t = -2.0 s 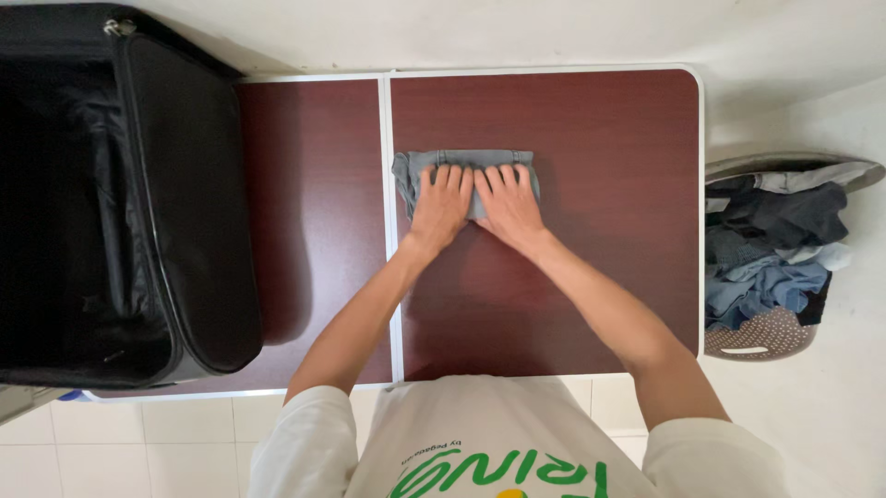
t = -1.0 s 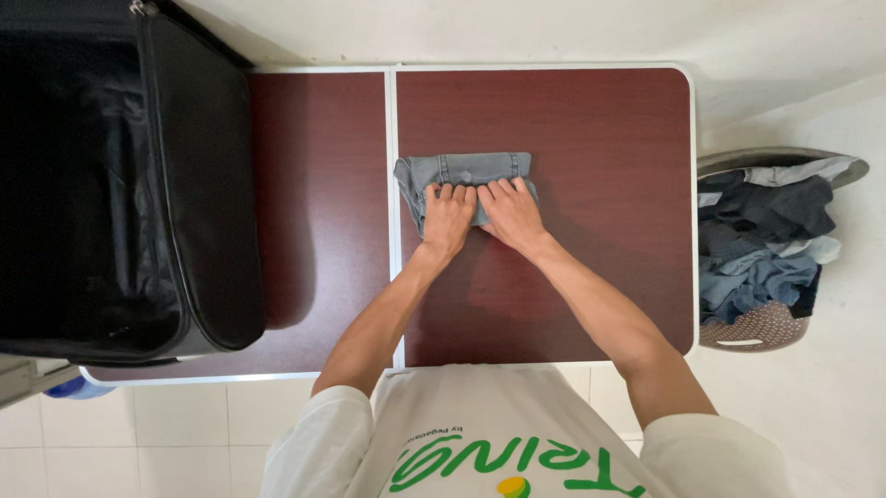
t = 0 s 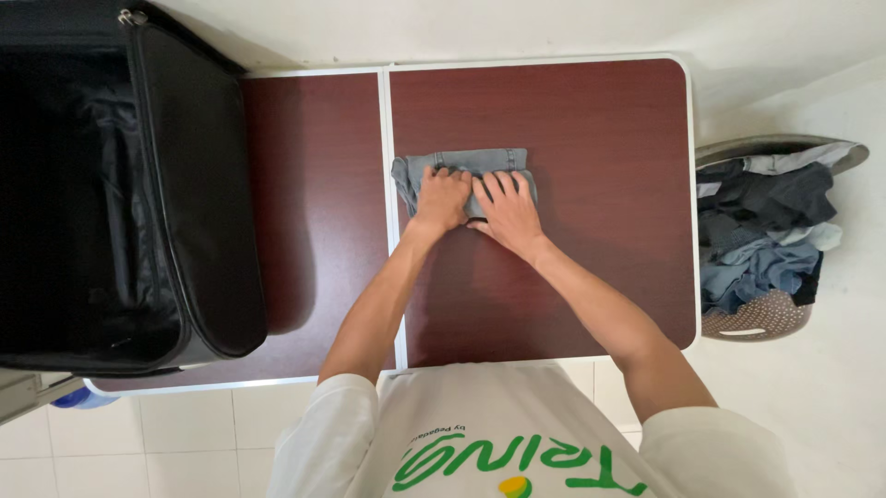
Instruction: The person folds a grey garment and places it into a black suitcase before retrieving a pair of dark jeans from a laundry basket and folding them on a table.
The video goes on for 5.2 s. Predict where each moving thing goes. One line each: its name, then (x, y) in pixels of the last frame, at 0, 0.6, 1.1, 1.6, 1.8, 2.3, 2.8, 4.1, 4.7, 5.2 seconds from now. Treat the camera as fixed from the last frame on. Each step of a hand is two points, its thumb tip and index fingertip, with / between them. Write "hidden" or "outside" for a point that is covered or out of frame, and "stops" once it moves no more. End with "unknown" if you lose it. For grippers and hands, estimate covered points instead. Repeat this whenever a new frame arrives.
grey denim garment: (464, 185) (461, 182) (458, 189) (464, 176) (464, 172) (466, 169) (464, 182) (461, 224) (461, 236) (458, 240)
left hand: (462, 216)/(462, 185) (460, 218)/(460, 166) (444, 228)/(455, 173) (453, 198)/(459, 153) (450, 206)/(456, 150) (452, 201)/(455, 143) (440, 210)/(457, 158) (449, 183)/(434, 168) (438, 188)/(438, 181) (413, 166)/(421, 190)
right hand: (471, 228)/(476, 180) (476, 215)/(473, 174) (469, 223)/(467, 170) (474, 206)/(470, 153) (474, 201)/(469, 144) (470, 198)/(474, 146) (461, 205)/(467, 162) (473, 207)/(467, 196) (475, 220)/(466, 215) (481, 222)/(456, 230)

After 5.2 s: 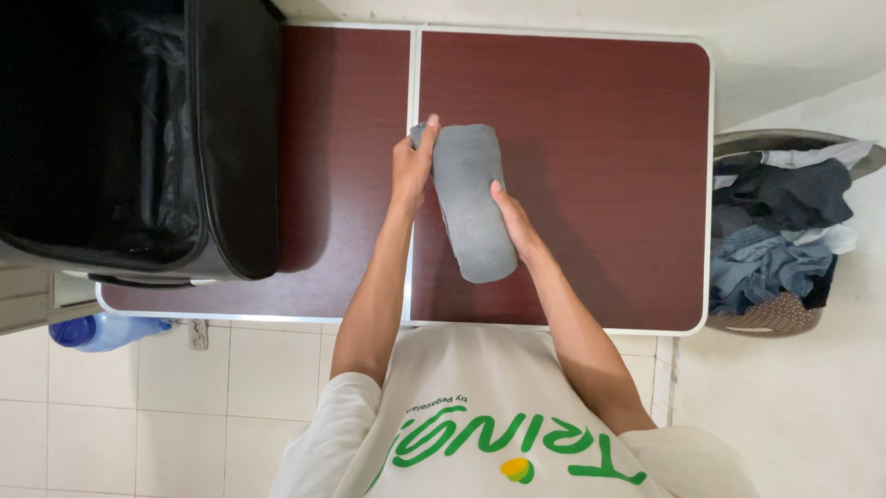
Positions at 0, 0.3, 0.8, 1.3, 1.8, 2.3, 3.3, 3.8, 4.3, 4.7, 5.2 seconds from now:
grey denim garment: (471, 202) (483, 195) (483, 202) (486, 206) (490, 220) (491, 218) (505, 222) (511, 227) (503, 231) (493, 222) (491, 229)
left hand: (433, 121)/(438, 149) (417, 126)/(426, 115) (443, 141)/(427, 122) (460, 152)/(450, 129) (455, 153)/(459, 163) (466, 156)/(465, 163) (453, 165)/(467, 154) (491, 223)/(487, 169) (491, 176)/(479, 162) (467, 146)/(468, 153) (446, 144)/(459, 163)
right hand: (496, 183)/(470, 193) (515, 180)/(487, 185) (513, 186)/(492, 185) (514, 190)/(484, 194) (513, 201)/(489, 208) (508, 202)/(491, 202) (528, 238)/(520, 197) (537, 242)/(524, 202) (536, 217)/(514, 213) (518, 202)/(490, 209) (515, 207)/(490, 209)

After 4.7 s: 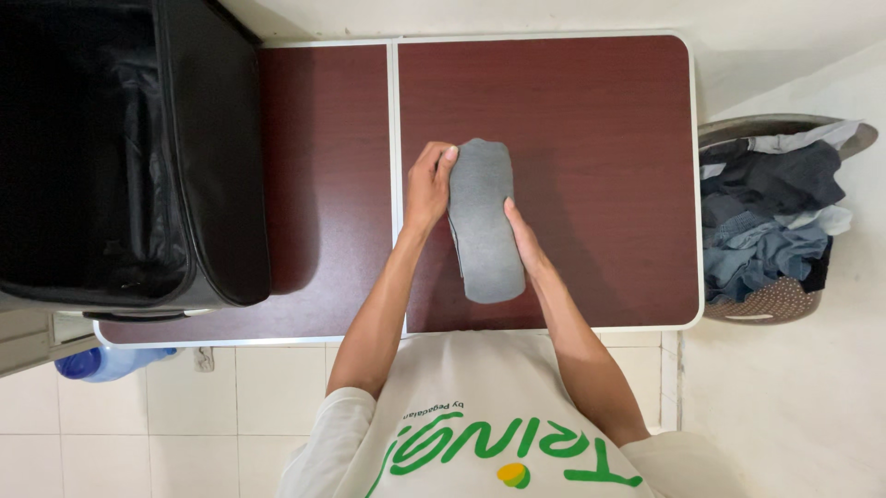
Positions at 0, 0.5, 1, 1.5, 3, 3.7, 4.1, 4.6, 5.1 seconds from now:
grey denim garment: (485, 221) (483, 229) (490, 187) (498, 175) (485, 185) (484, 185) (487, 187) (463, 218) (438, 219)
left hand: (454, 147)/(455, 154) (433, 146)/(448, 164) (444, 176)/(450, 163) (488, 216)/(458, 178) (504, 234)/(444, 172) (501, 239)/(441, 175) (497, 258)/(448, 190) (453, 191)/(434, 168) (428, 185)/(406, 161)
right hand: (508, 200)/(482, 209) (506, 205)/(482, 208) (525, 175)/(489, 176) (534, 168)/(509, 170) (527, 176)/(522, 150) (525, 175)/(525, 151) (526, 177)/(528, 154) (485, 202)/(496, 171) (458, 198)/(466, 170)

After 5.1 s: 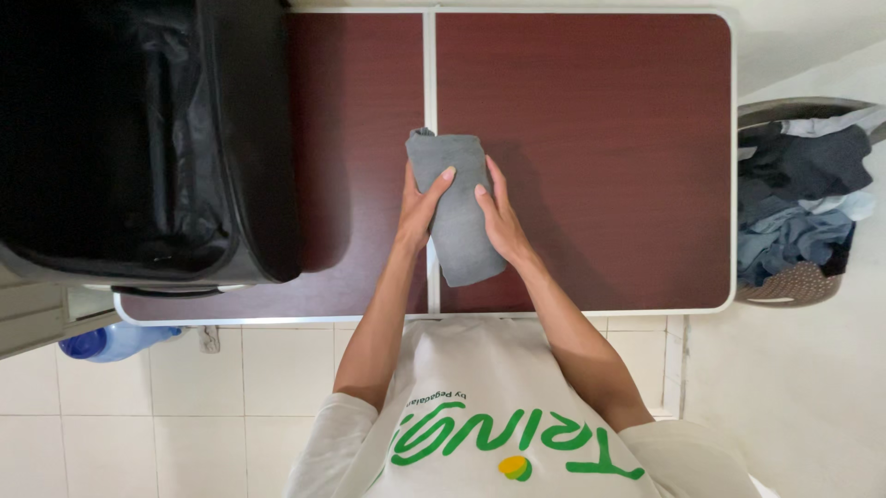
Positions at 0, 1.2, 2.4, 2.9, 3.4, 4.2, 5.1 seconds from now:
grey denim garment: (458, 208) (459, 180) (450, 101) (367, 85) (360, 76) (378, 71) (381, 70)
left hand: (449, 172)/(425, 148) (467, 218)/(424, 160) (454, 116)/(400, 57) (364, 72)/(316, 47) (360, 54)/(318, 49) (381, 52)/(334, 22) (368, 44)/(349, 25)
right hand: (480, 185)/(487, 157) (487, 169)/(501, 141) (489, 92)/(504, 55) (390, 61)/(408, 27) (376, 52)/(392, 24) (392, 52)/(411, 30) (375, 49)/(380, 18)

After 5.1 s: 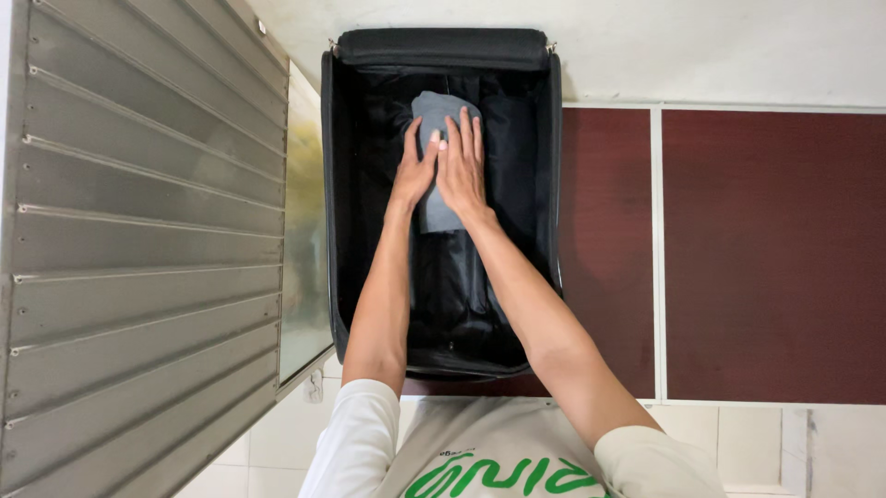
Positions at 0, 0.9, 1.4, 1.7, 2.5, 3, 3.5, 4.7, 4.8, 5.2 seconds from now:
left hand: (436, 139)/(417, 120) (423, 139)/(408, 123) (421, 139)/(406, 127) (425, 139)/(408, 125) (421, 138)/(407, 115) (429, 141)/(422, 117) (433, 145)/(428, 119) (452, 142)/(443, 111) (451, 151)/(451, 122) (471, 207)/(467, 166)
right hand: (443, 145)/(450, 118) (428, 142)/(471, 113) (428, 138)/(477, 121) (437, 138)/(470, 127) (436, 136)/(461, 108) (437, 138)/(462, 109) (436, 132)/(479, 124) (460, 161)/(485, 152) (456, 161)/(484, 154) (475, 151)/(467, 126)

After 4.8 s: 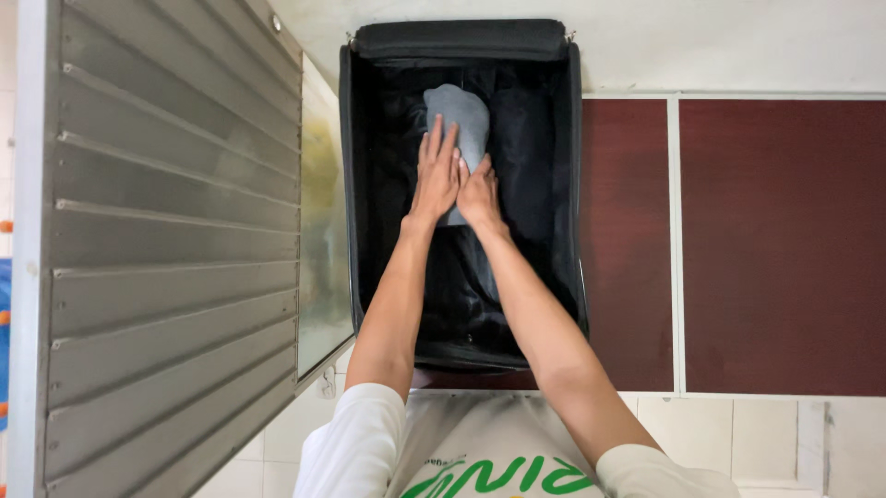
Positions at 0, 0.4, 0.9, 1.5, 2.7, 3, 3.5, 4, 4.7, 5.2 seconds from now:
grey denim garment: (457, 154) (448, 154) (474, 153) (474, 154) (475, 146) (475, 145) (481, 161) (482, 162) (483, 165) (478, 155)
left hand: (455, 153)/(454, 123) (475, 208)/(471, 168) (506, 215)/(498, 153) (489, 228)/(507, 189) (464, 173)/(473, 132) (472, 119)/(460, 91) (475, 113)/(454, 98) (477, 113)/(451, 105) (479, 119)/(451, 109) (479, 123)/(470, 102)
right hand: (461, 163)/(488, 155) (479, 152)/(471, 127) (522, 152)/(525, 119) (530, 108)/(533, 74) (475, 129)/(492, 94) (447, 166)/(484, 118) (457, 173)/(511, 126) (457, 176)/(512, 129) (457, 177)/(510, 129) (450, 200)/(452, 148)

